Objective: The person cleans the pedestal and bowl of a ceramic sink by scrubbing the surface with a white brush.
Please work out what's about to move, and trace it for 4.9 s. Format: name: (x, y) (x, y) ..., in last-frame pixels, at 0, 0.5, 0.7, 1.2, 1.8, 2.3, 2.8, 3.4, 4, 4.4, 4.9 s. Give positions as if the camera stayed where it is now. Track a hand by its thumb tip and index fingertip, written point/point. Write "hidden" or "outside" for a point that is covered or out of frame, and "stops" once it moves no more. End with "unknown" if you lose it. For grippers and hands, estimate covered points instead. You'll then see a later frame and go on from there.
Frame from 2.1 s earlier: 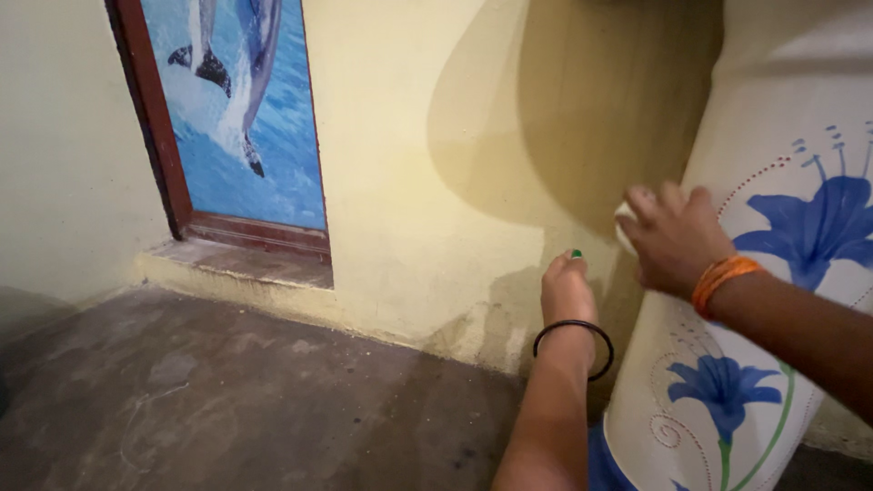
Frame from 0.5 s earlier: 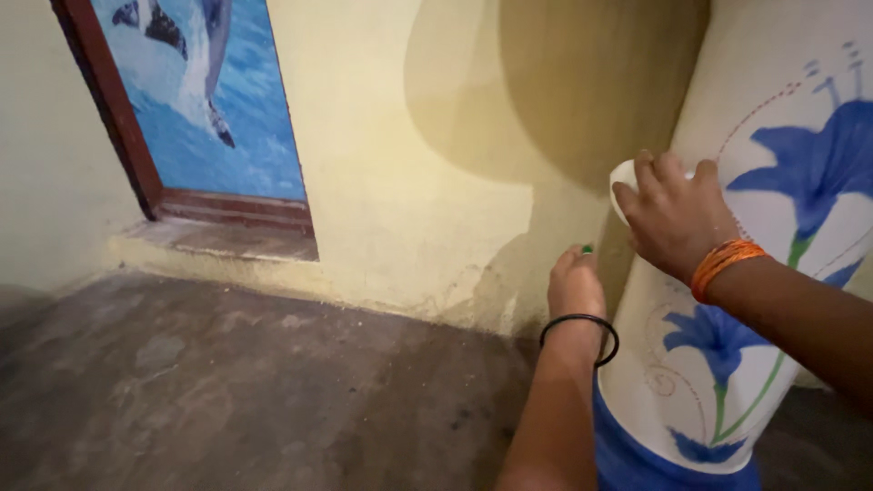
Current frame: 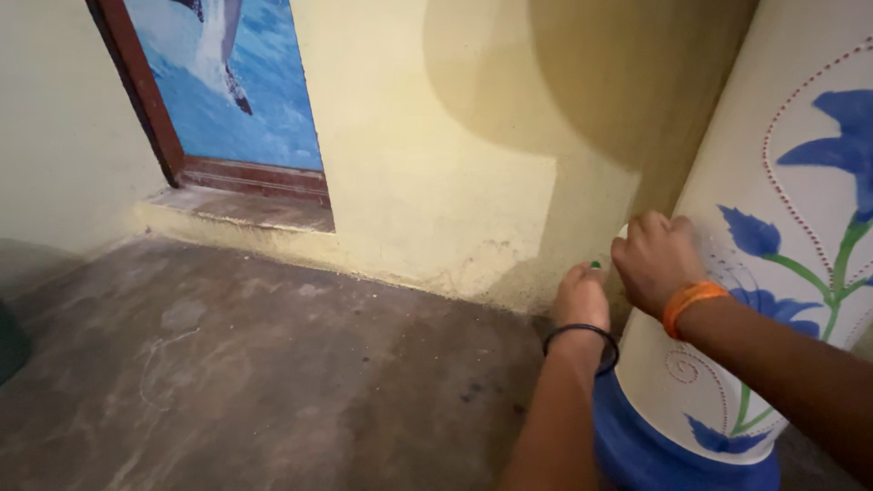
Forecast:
white scrub brush: (633, 243) (633, 222) (624, 251) (610, 289) hidden hidden (583, 361) (577, 373) (577, 376) (575, 367) (574, 393)
left hand: (596, 265)/(593, 261) (560, 280)/(558, 278) (552, 287)/(554, 287) (553, 292)/(559, 300) (560, 304)/(564, 314) (550, 327)/(545, 322) (541, 337)/(544, 336) (550, 344)/(553, 347) (555, 341)/(555, 339) (540, 346)/(543, 349) (550, 338)/(552, 337)
right hand: (635, 271)/(636, 257) (636, 251)/(630, 227) (624, 278)/(624, 262) (608, 321)/(614, 301) (611, 311)/(610, 292) (592, 359)/(596, 339) (581, 385)/(588, 365) (581, 399)/(583, 373) (579, 401)/(575, 380) (580, 380)/(581, 367) (586, 406)/(577, 390)

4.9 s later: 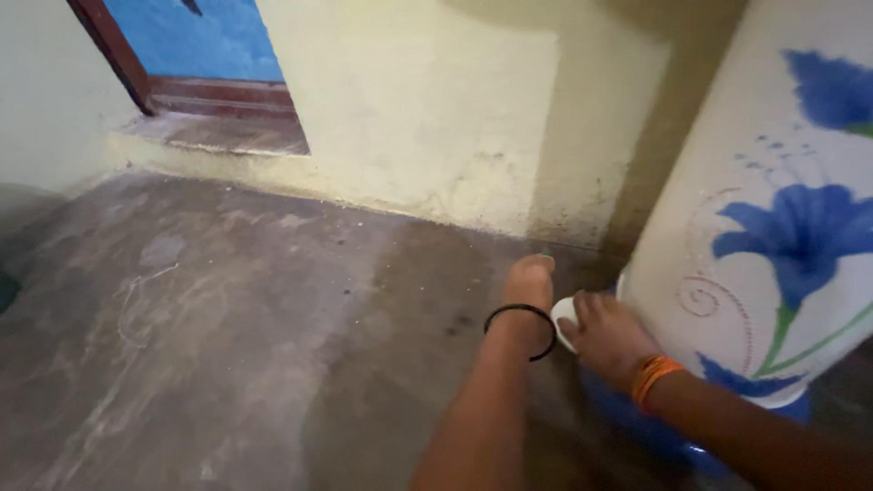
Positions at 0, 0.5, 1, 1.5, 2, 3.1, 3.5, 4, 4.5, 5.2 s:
white scrub brush: (570, 322) (576, 370) (580, 369) (592, 396) (644, 377) (841, 207) outside outside outside outside
left hand: (545, 261)/(548, 260) (574, 279)/(576, 278) (581, 293)/(580, 297) (588, 307)/(587, 311) (624, 276)/(622, 283) (740, 261)/(810, 129) (865, 155)/outside outside outside outside
right hand: (583, 336)/(575, 318) (598, 389)/(578, 374) (594, 381)/(569, 349) (628, 414)/(573, 370) (715, 393)/(640, 371) (835, 288)/(803, 185) outside outside/(869, 92) outside outside

